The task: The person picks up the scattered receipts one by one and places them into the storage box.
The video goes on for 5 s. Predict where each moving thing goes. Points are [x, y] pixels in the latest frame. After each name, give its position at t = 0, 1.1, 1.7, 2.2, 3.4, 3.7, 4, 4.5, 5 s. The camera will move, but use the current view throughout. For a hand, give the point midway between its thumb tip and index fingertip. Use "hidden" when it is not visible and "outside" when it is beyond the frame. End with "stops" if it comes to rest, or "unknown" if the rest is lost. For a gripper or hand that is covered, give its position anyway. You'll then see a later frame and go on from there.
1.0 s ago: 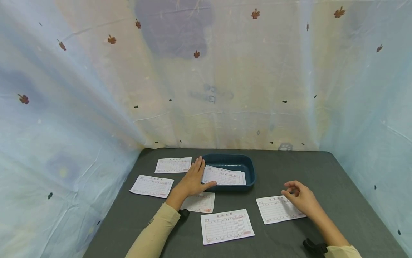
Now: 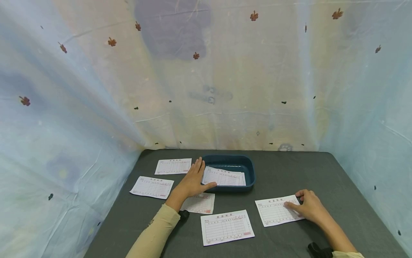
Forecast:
white paper receipt: [279, 210] [279, 213] [279, 208] [277, 195] [279, 172] [279, 167] [266, 169] [248, 169] [238, 170]
right hand: [290, 201] [293, 201] [295, 198] [298, 190] [303, 172] [303, 168] [289, 167] [267, 165] [255, 164]

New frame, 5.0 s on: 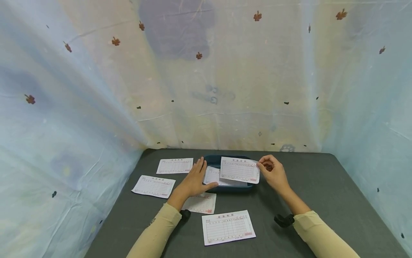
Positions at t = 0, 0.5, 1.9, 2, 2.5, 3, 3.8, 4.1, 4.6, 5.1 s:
white paper receipt: [239, 170] [232, 172] [228, 176] stops
right hand: [257, 164] [247, 165] [250, 169] [251, 172] [249, 187] [246, 203] [242, 216] [241, 220] [244, 224] [244, 218]

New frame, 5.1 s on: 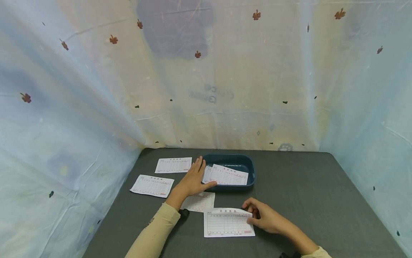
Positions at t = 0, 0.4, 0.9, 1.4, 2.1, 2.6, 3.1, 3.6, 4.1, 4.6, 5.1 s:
white paper receipt: [229, 222] [233, 220] [245, 208] [249, 189] [242, 171] [235, 171] [229, 172] [228, 173] [224, 177] stops
right hand: [242, 217] [250, 216] [262, 201] [266, 185] [259, 171] [250, 169] [243, 167] [242, 166] [242, 163] [241, 164] [239, 167]

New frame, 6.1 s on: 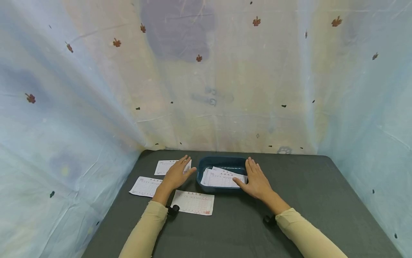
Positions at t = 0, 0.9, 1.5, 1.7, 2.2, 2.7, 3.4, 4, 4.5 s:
white paper receipt: [170, 166] [175, 167] [174, 167] [175, 167] [176, 167] [180, 170] [178, 158] [182, 148] [195, 152]
left hand: [190, 163] [162, 164] [159, 169] [159, 168] [160, 167] [158, 167] [157, 156] [159, 148] [173, 150]

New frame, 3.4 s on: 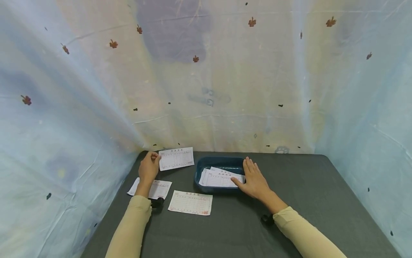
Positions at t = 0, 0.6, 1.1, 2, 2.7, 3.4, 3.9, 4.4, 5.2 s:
white paper receipt: [176, 158] [179, 148] [193, 152] [213, 167] [222, 174] [223, 175] [223, 179] stops
left hand: [155, 156] [157, 149] [171, 151] [194, 161] [204, 167] [205, 169] [199, 167] [177, 168] [153, 174]

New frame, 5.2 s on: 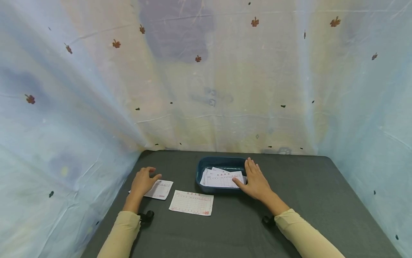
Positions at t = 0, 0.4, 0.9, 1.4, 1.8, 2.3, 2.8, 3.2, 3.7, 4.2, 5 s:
white paper receipt: [156, 188] [156, 188] [153, 188] [153, 188] [153, 188] [155, 189] [159, 184] [160, 174] [164, 162] [181, 158] [211, 165]
left hand: [154, 174] [146, 177] [139, 181] [136, 182] [135, 183] [136, 183] [139, 174] [140, 164] [141, 155] [159, 153] [192, 158]

